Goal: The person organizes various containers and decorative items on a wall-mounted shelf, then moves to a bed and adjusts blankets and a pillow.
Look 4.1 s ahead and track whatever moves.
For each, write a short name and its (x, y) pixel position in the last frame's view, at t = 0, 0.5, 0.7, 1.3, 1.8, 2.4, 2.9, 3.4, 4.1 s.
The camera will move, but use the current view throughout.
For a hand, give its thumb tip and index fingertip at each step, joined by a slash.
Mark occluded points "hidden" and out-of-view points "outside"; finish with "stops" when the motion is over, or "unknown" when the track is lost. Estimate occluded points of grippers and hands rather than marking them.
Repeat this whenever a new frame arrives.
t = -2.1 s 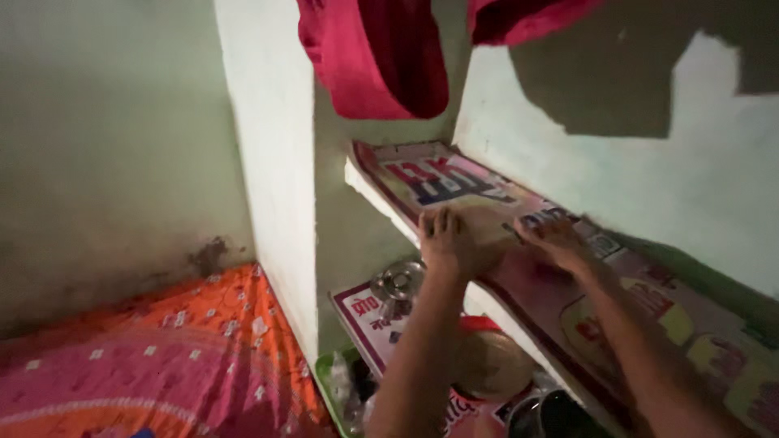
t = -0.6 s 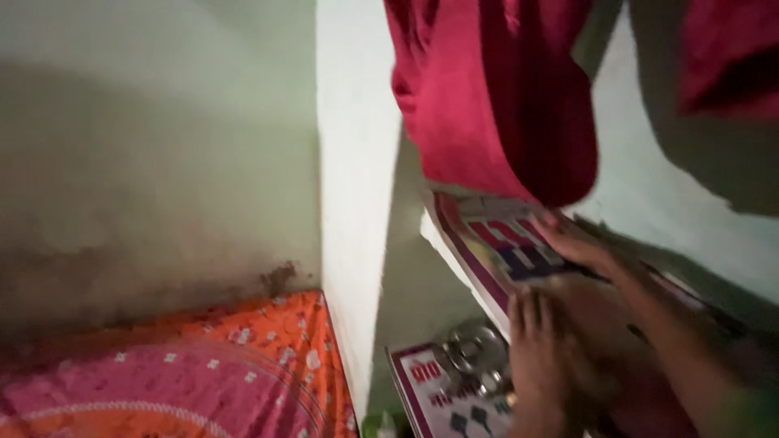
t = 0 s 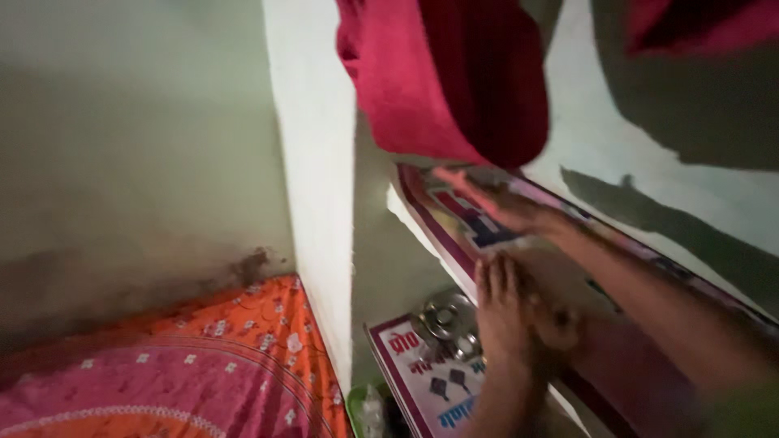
left hand: (574, 315)/(518, 267) (543, 258)/(513, 224) (549, 273)/(569, 246) (617, 340)/(560, 280) outside/(707, 401) (467, 402)/(440, 352) outside outside outside
right hand: (469, 192)/(454, 176) (558, 350)/(535, 290) (675, 358)/(635, 310) outside outside outside outside/(244, 428) outside outside

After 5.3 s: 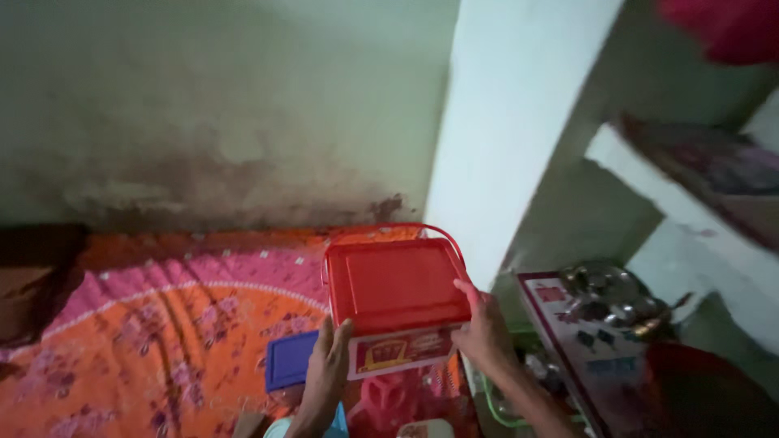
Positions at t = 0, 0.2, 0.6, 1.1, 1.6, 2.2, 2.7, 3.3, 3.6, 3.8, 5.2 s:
plastic tub with red lid and handle: (397, 304) (431, 278) (569, 206) outside outside outside outside outside outside outside outside
left hand: (345, 328)/(337, 316) (368, 289)/(366, 277) (468, 202)/(464, 213) (701, 138)/(659, 170) outside/(703, 164) (778, 80)/(745, 67) outside outside outside outside/(776, 129) (634, 173)/(600, 130)
right hand: (455, 332)/(462, 283) (490, 300)/(498, 249) (614, 230)/(636, 168) outside outside outside outside outside outside outside (645, 161)/(713, 100)

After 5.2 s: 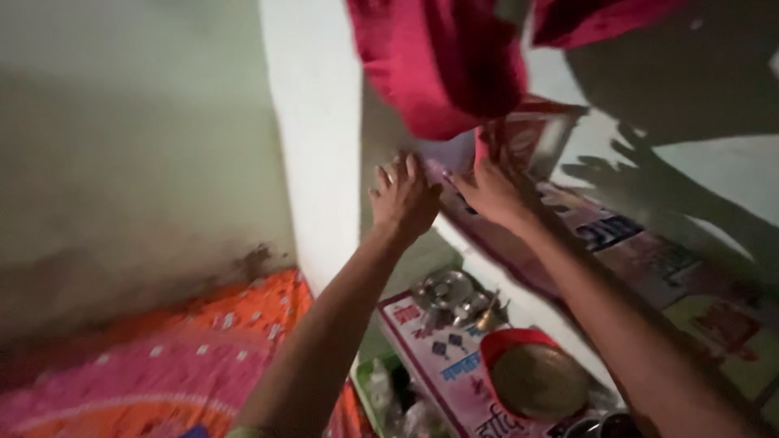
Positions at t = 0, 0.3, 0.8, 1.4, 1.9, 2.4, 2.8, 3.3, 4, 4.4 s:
clear box with purple lid: hidden outside outside outside outside outside outside outside (276, 379) (516, 237)
left hand: (441, 187)/(410, 152) (355, 216)/(327, 196) (220, 409)/(188, 398) outside (188, 429)/outside outside outside outside (248, 395)/(219, 381) (441, 270)/(372, 226)
right hand: (449, 175)/(484, 119) (386, 206)/(422, 155) (279, 387)/(297, 331) outside/(266, 409) (257, 406)/(285, 386) (270, 433)/(272, 428) (250, 421)/(260, 415) (266, 423)/(276, 415) (424, 328)/(428, 324) (671, 223)/(655, 229)

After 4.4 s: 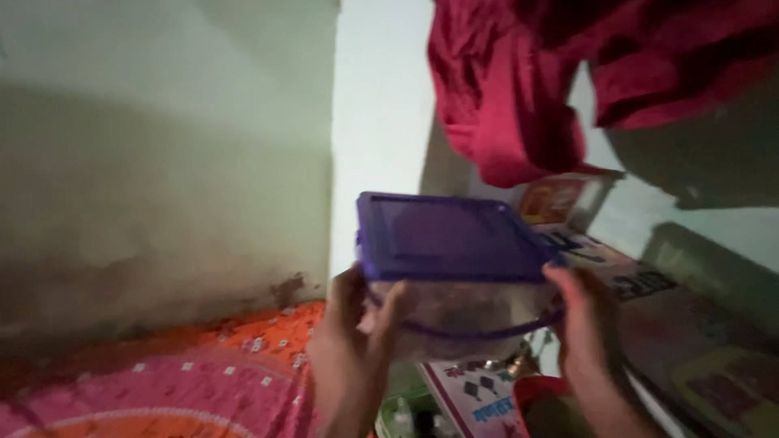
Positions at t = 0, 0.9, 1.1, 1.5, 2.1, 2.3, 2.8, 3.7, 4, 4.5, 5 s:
clear box with purple lid: (456, 274) (754, 174) (694, 134) hidden hidden hidden hidden hidden hidden hidden hidden
left hand: (398, 288)/(362, 262) (702, 160)/(629, 163) (636, 123)/(595, 145) (568, 97)/(546, 111) (541, 131)/(525, 136) (531, 140)/(515, 144) (520, 159)/(499, 148) (315, 335)/(293, 319) outside outside outside
right hand: (555, 269)/(551, 273) outside outside (657, 64)/(648, 70) (562, 176)/(563, 176) (554, 169)/(556, 167) (537, 176)/(543, 168) (355, 320)/(361, 303) (300, 427)/(304, 405) outside outside

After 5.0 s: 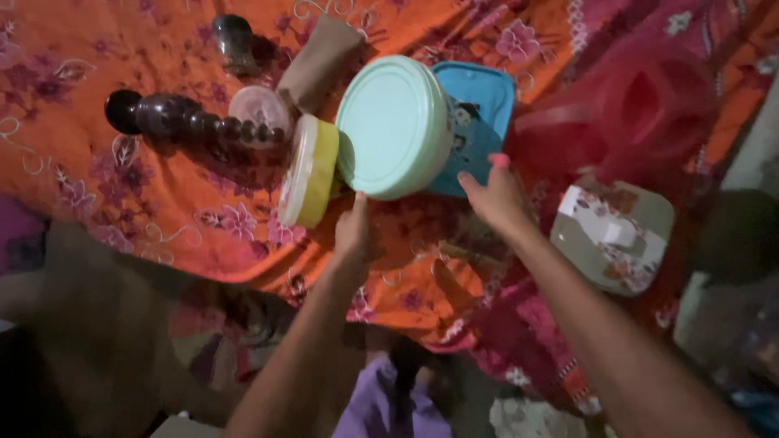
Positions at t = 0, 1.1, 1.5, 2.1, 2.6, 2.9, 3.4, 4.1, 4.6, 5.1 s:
round mint-green container: (393, 128) (388, 180) (419, 199) stops
blue lunch box with cartoon sticker: (469, 127) (469, 127) (461, 146) (458, 138) (547, 115) outside hidden hidden hidden hidden
left hand: (360, 193)/(368, 210) (362, 241)/(349, 235) (283, 231)/(320, 217) (296, 221)/(313, 226) (469, 138)/(446, 130) (724, 107)/(663, 50) unknown
right hand: (461, 176)/(489, 155) (409, 197)/(449, 159) (471, 173)/(492, 172) (471, 155)/(510, 144) (590, 124)/(613, 105) outside unknown

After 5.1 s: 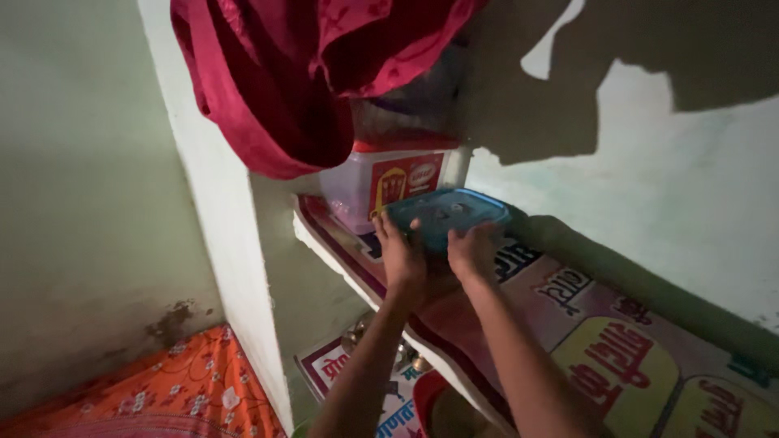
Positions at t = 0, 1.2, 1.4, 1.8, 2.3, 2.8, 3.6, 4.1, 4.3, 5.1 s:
blue lunch box with cartoon sticker: (442, 225) hidden hidden hidden hidden hidden hidden (471, 252) stops
yellow oval lunch box with cartoon lid: outside outside outside outside outside outside outside (123, 360) (304, 249) (485, 203)
left hand: (415, 223)/(383, 209) outside outside outside outside outside outside outside/(7, 429) (265, 306)/(228, 287) (478, 223)/(425, 181)
right hand: (453, 230)/(489, 222) outside/(196, 408) outside outside outside outside outside (131, 377)/(217, 300) (327, 250)/(360, 215) (498, 187)/(516, 181)

